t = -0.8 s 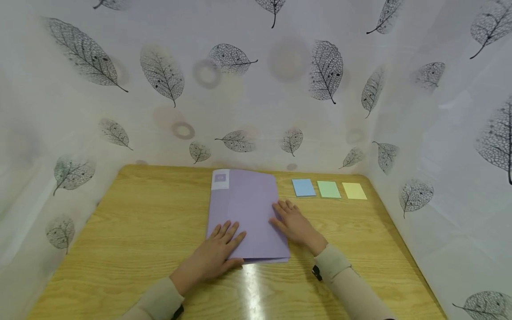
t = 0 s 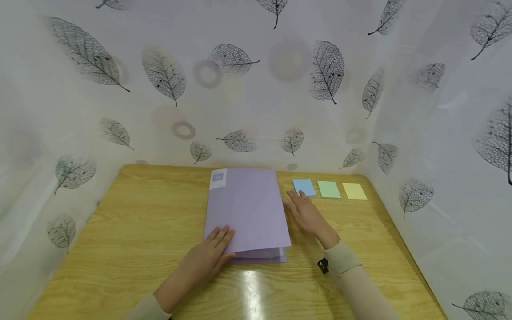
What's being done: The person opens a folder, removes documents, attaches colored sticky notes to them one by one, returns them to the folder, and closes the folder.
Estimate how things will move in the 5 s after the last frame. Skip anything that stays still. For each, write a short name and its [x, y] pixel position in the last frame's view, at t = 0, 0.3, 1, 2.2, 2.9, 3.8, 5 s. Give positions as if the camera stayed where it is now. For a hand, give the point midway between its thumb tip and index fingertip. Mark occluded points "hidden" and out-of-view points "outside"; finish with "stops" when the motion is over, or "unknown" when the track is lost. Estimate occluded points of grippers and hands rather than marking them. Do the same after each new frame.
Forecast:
purple folder: [246, 211] [243, 206] [217, 198] [185, 213] [180, 201] stops
left hand: [233, 241] [221, 241] [197, 242] [157, 253] [121, 238] [207, 227] [205, 217]
right hand: [286, 198] [280, 205] [276, 214] unknown

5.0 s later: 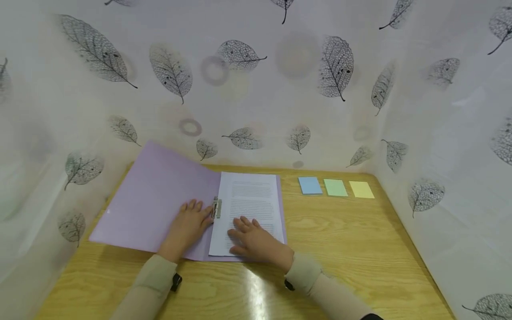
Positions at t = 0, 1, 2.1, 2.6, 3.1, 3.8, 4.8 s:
purple folder: [180, 197] [180, 197] [178, 189] [177, 192] [181, 192] [184, 189] [190, 209]
stack of printed documents: [248, 210] [248, 210] [248, 210] [248, 210] [249, 213] [260, 212] [267, 213]
left hand: [212, 214] [214, 216] [216, 209] [213, 205] [216, 200] [215, 199] [128, 186]
right hand: [228, 242] [215, 254] [216, 254] [215, 254] [207, 253] [222, 250] [232, 251]

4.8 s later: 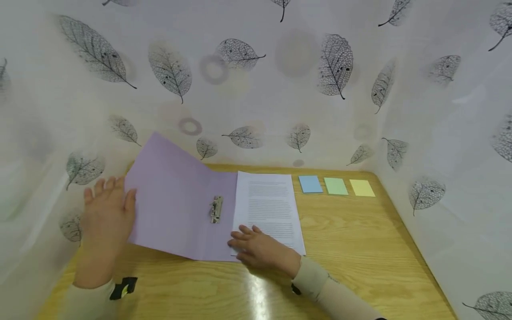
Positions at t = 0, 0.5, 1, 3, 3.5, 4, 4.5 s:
purple folder: [190, 209] [193, 208] [182, 208] hidden [132, 212] stops
left hand: [128, 186] [108, 207] [92, 206] unknown
right hand: [232, 250] [235, 250] [236, 251] [255, 233] [283, 212] [305, 186] [305, 187]

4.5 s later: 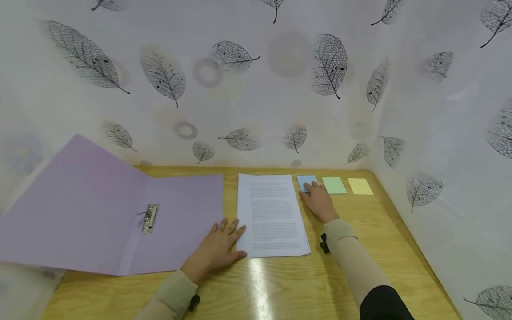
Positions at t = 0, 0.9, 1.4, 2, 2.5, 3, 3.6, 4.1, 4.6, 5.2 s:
blue sticky note pad: [306, 182] [297, 187] [263, 207] [247, 221] [240, 231] [237, 236] [244, 240] [242, 246] [233, 247] [196, 285]
single blue sticky note: hidden hidden hidden hidden hidden [237, 229] [243, 227] [244, 222] [243, 212] [264, 199]
right hand: [303, 188] [295, 194] [262, 217] [245, 236] [246, 242] [249, 236] [253, 223] [256, 217] [259, 207] [276, 200]

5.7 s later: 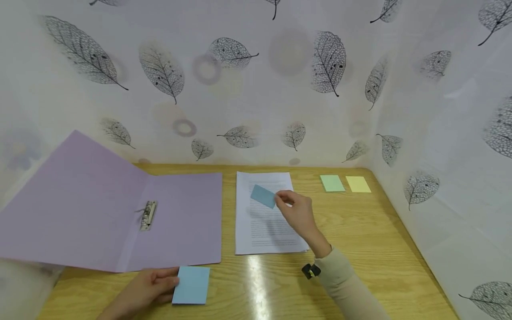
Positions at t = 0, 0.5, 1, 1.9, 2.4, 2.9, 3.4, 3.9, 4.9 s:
single blue sticky note: [263, 196] [261, 198] [251, 204] [243, 220] [249, 203] stops
left hand: [178, 278] [176, 278] [211, 224] [232, 211] [234, 196] [247, 197] [249, 201] stops
right hand: [274, 198] [272, 200] [263, 205] [252, 213] [254, 195] [256, 190] [257, 193] [258, 195] [255, 196]

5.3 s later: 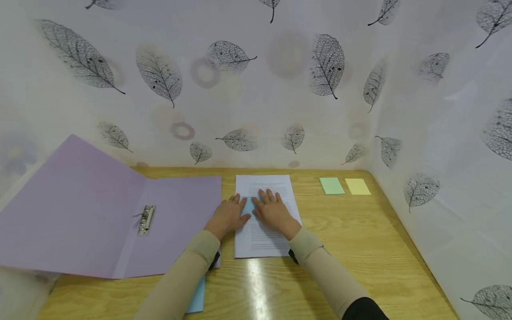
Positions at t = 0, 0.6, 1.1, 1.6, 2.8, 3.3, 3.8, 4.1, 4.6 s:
green sticky note pad: [332, 186] [332, 186] [332, 186] [332, 186] [332, 186] [329, 185] [317, 184] [294, 187] [265, 194]
right hand: [253, 205] [258, 204] [254, 206] [264, 205] [321, 185] [327, 190] [315, 189] [294, 194] [266, 203]

